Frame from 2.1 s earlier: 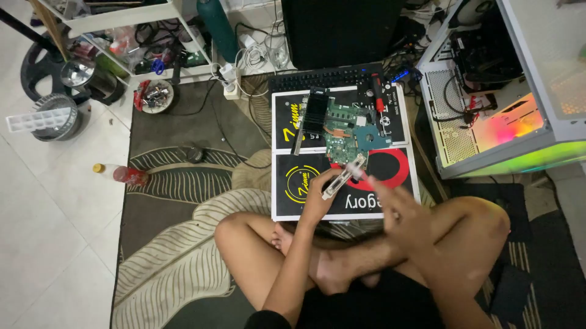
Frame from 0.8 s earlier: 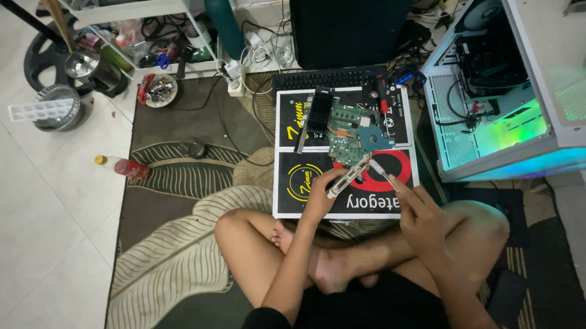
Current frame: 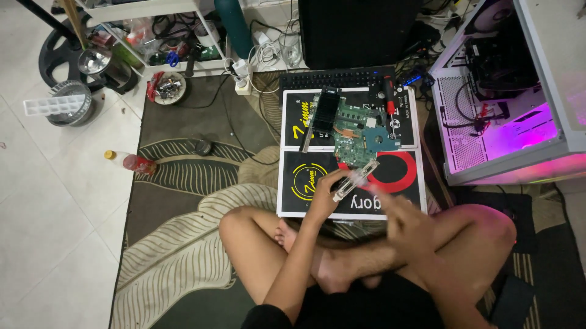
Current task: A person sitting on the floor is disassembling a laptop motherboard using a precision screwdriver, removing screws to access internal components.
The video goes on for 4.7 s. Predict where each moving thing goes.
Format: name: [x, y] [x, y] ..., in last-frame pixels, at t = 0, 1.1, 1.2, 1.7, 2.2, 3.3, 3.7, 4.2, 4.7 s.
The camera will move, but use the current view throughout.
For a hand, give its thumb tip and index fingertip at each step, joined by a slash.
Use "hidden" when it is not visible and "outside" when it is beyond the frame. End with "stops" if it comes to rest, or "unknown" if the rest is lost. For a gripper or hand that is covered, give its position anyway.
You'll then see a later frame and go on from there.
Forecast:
toothbrush with red and white bristles: [375, 191] [366, 206] [386, 182] [378, 190] [356, 210] [383, 177] [364, 203] [386, 175] [361, 200]
right hand: [393, 214]/[374, 189] [378, 220]/[368, 207] [396, 198]/[387, 182] [384, 204]/[379, 193] [369, 227]/[353, 208] [396, 195]/[383, 174] [376, 218]/[357, 202] [397, 191]/[385, 172] [382, 215]/[359, 202]

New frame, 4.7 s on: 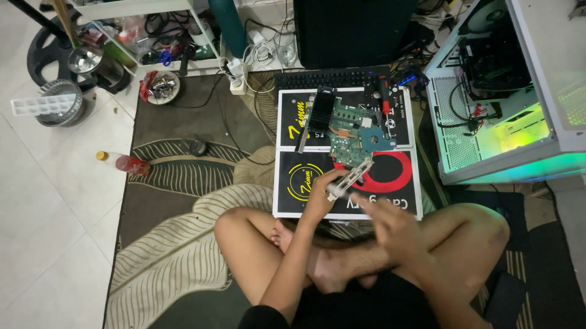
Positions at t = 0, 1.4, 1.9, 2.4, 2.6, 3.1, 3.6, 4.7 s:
small black graphics card with metal bracket: [351, 179] [327, 168] stops
toothbrush with red and white bristles: [357, 200] [344, 196] [345, 200] stops
left hand: [346, 185]/[352, 176] [343, 162]/[335, 162] [354, 156]/[331, 167] [351, 162]/[338, 172] stops
right hand: [378, 216]/[356, 202] [368, 171]/[363, 166] unknown

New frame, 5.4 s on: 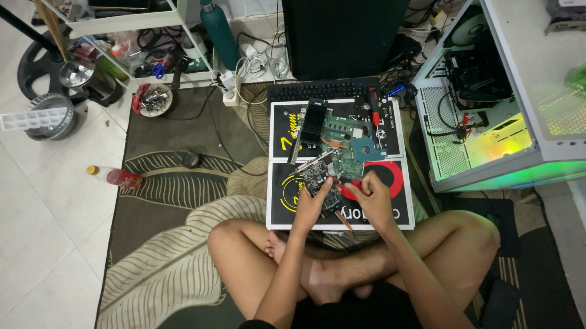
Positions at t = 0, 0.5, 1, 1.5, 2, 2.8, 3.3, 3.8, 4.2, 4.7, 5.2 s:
small black graphics card with metal bracket: [320, 183] [322, 183] [322, 183] [322, 174] [327, 174] [320, 173] [338, 179] [342, 183] [334, 177] stops
toothbrush with red and white bristles: [338, 214] [338, 215] [338, 214] [343, 206] [345, 210] [368, 171] [377, 170] [382, 169] [383, 171] [366, 196] [355, 201]
left hand: [342, 174]/[329, 183] [346, 175]/[326, 184] [341, 175]/[325, 183] [337, 168]/[330, 166] [342, 170]/[337, 167] [338, 159]/[332, 160] [367, 196]/[354, 185] [325, 188]/[329, 179] [333, 190]/[332, 177] [336, 209]/[332, 181] [339, 209]/[336, 182]
right hand: [348, 185]/[366, 191] [349, 183]/[369, 199] [359, 182]/[365, 187] [358, 186]/[357, 176] [352, 193]/[344, 189] [372, 176]/[361, 175] [367, 178]/[364, 180] [375, 174]/[372, 182] [388, 172]/[383, 175] [376, 209]/[371, 199] [382, 211]/[362, 193]

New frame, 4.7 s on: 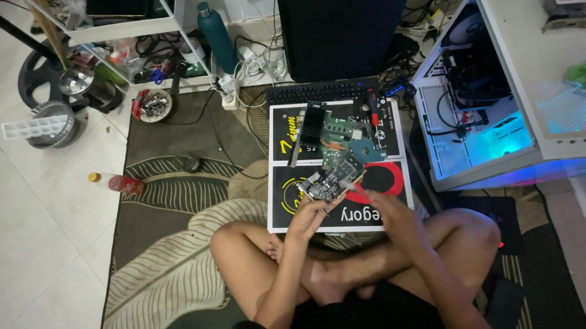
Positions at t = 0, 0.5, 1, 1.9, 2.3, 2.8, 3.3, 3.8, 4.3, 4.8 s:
small black graphics card with metal bracket: [334, 178] [336, 177] [335, 178] [344, 191] stops
toothbrush with red and white bristles: [364, 194] [354, 199] [352, 197] [345, 173] [331, 181] [330, 180] [328, 186] [321, 190] [327, 182] [326, 183]
left hand: [335, 207]/[330, 179] [338, 207]/[334, 180] [335, 209]/[332, 181] [336, 203]/[336, 185] [336, 205]/[337, 187] stops
right hand: [375, 207]/[369, 197] [381, 208]/[360, 190] [382, 209]/[360, 190] [347, 184]/[346, 177] [339, 187]/[337, 182] [337, 188]/[336, 184] [339, 192]/[335, 187] [339, 193]/[329, 184] [335, 187]/[335, 184] [334, 189]/[335, 188]

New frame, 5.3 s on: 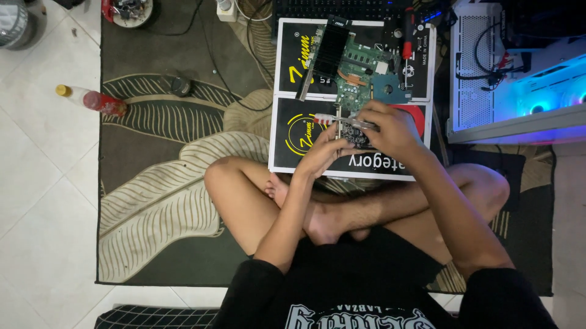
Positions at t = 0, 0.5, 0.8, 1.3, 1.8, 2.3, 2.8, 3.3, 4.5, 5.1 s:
small black graphics card with metal bracket: [361, 133] [370, 132] [368, 134] [373, 130] [370, 130] [365, 131] [357, 135] [362, 142] [369, 135] [355, 113]
toothbrush with red and white bristles: [345, 122] [412, 116] [406, 119] [419, 124] [414, 134] [409, 149] [400, 155] [397, 168] [408, 142] [396, 103]
left hand: [351, 144]/[354, 125] [347, 123]/[354, 123] [347, 123]/[352, 123] [351, 128]/[353, 116] [346, 124]/[350, 111] [340, 125]/[346, 113] [342, 128]/[342, 125] [345, 138]/[348, 109] [363, 149]/[354, 101] [351, 125]/[348, 104]
right hand: [362, 128]/[361, 125] [397, 126]/[402, 119] [389, 134]/[399, 132] [399, 135]/[405, 127] [393, 145]/[401, 137] [386, 144]/[400, 144] [388, 144]/[394, 147] [392, 151]/[388, 141] [393, 133]/[393, 136] [401, 118]/[398, 109]

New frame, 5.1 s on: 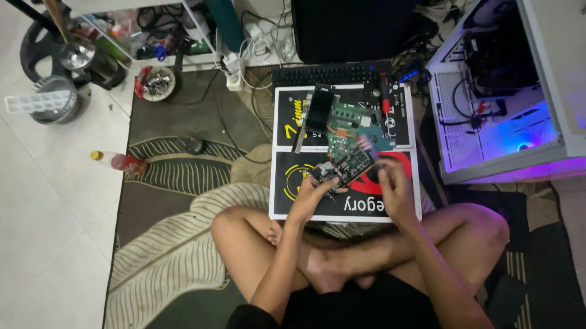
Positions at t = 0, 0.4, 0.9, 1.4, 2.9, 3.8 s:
small black graphics card with metal bracket: [342, 170] [340, 159] [341, 166] [332, 161] [336, 164] [337, 165]
toothbrush with red and white bristles: [377, 160] [362, 178] [361, 179] [350, 183] [368, 176] [356, 177]
left hand: [339, 180]/[337, 163] [335, 179]/[332, 159] [333, 185]/[333, 162] [331, 184]/[328, 160] [330, 189]/[329, 164] [336, 190]/[333, 164]
right hand: [383, 172]/[379, 164] [364, 177]/[361, 171] [368, 181]/[364, 176] [367, 187]/[362, 183] [377, 181]/[370, 170] [380, 188]/[360, 169]

